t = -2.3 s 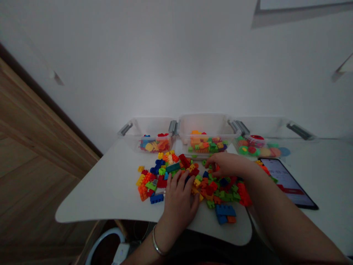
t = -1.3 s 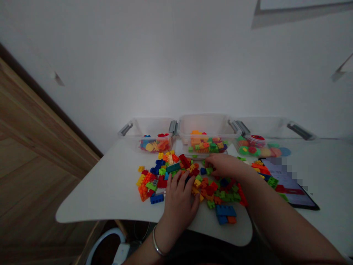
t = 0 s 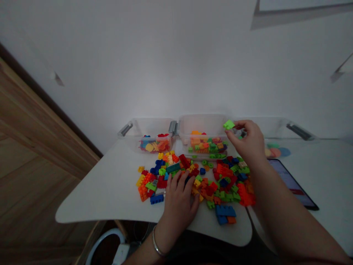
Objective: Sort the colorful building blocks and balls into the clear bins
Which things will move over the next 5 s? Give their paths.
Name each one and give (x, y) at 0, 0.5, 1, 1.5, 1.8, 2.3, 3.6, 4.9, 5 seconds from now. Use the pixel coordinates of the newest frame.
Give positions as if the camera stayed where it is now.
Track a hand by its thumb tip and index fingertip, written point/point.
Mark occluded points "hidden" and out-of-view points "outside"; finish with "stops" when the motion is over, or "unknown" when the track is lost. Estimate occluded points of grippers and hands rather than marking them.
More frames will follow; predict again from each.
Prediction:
light green square block: (229, 125) (221, 130) hidden hidden hidden hidden hidden hidden hidden
small blue block: (202, 172) (202, 172) (202, 172) (202, 172) (203, 170) (199, 154) (206, 140) hidden hidden
right hand: (229, 130)/(232, 128) (224, 134)/(224, 135) (223, 136)/(220, 137) (206, 171)/(200, 168) (205, 171)/(201, 167) (204, 157)/(201, 152) (222, 133)/(220, 131) (202, 181)/(197, 178) (203, 178)/(199, 175)

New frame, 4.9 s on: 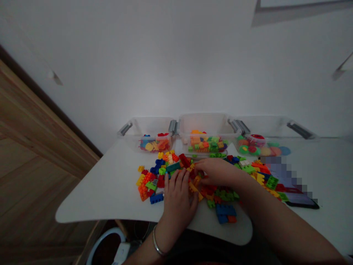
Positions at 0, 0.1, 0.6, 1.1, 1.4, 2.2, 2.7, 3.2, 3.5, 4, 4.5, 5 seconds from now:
long yellow block: (197, 177) (198, 176) (206, 151) (227, 124) (223, 129) (218, 142) stops
light green studded block: hidden hidden (201, 172) (201, 172) (201, 172) (201, 172) (201, 172) (201, 171) (202, 168) (208, 147) (222, 127) hidden
right hand: (202, 180)/(197, 177) (203, 177)/(199, 174) (213, 154)/(212, 150) (228, 129)/(232, 122) (224, 131)/(225, 127) (225, 133)/(225, 126) (204, 169)/(204, 169) (201, 174)/(204, 169) (203, 171)/(204, 167) (213, 152)/(209, 144) (223, 133)/(224, 125) (219, 136)/(218, 133)

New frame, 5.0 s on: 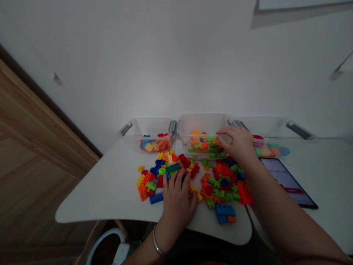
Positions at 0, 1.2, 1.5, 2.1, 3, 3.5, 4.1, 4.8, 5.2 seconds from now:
small red block: (196, 169) (196, 169) (197, 167) (199, 163) (222, 129) hidden hidden hidden hidden
right hand: (219, 136)/(218, 134) (199, 170)/(195, 164) (199, 170)/(196, 166) (201, 167)/(198, 163) (222, 132)/(225, 127) (220, 135)/(220, 134) (211, 164)/(208, 162) (207, 174)/(204, 171) (206, 175)/(203, 173)

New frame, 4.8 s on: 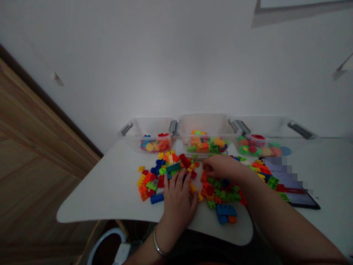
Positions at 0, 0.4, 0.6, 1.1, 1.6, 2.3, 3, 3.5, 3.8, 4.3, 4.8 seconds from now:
small orange block: (208, 168) (207, 168) (206, 168) (205, 168) (228, 124) hidden hidden hidden hidden hidden hidden
orange studded block: (204, 177) (204, 177) (204, 177) (204, 177) (204, 177) (204, 177) (201, 179) (203, 172) (201, 165) (240, 124) hidden
right hand: (208, 174)/(205, 171) (207, 175)/(203, 173) (207, 173)/(203, 172) (206, 172)/(202, 171) (230, 128)/(229, 122) (220, 136)/(217, 132) (202, 179)/(200, 177) (205, 172)/(199, 169) (204, 167)/(200, 165) (231, 130)/(240, 126) (222, 133)/(221, 131)

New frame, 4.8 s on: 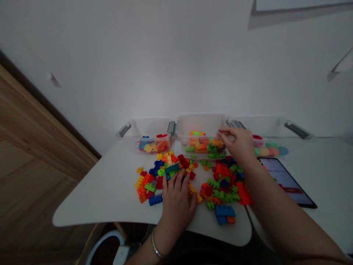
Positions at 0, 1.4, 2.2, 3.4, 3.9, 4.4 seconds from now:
bright red-orange block: (218, 169) (218, 169) (208, 169) (227, 125) (222, 141) hidden
right hand: (220, 134)/(219, 132) (224, 163)/(220, 163) (213, 166)/(207, 166) (228, 130)/(229, 128) (227, 131)/(225, 130) (216, 154)/(215, 152)

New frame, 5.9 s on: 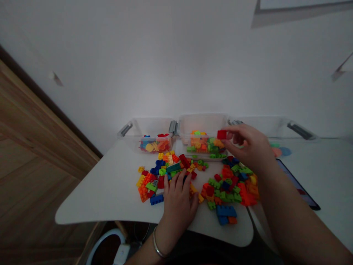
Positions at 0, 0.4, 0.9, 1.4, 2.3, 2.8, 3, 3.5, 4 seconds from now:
red square block: (222, 135) (229, 128) (226, 141) hidden hidden hidden hidden hidden hidden
small dark red block: (204, 169) (204, 169) (204, 169) (204, 169) (202, 167) (213, 144) (232, 126) (226, 131) hidden
right hand: (222, 141)/(219, 133) (229, 131)/(230, 127) (231, 131)/(230, 126) (205, 161)/(203, 159) (204, 168)/(205, 166) (213, 147)/(211, 144) (229, 131)/(231, 127) (227, 133)/(226, 130) (229, 132)/(228, 128)

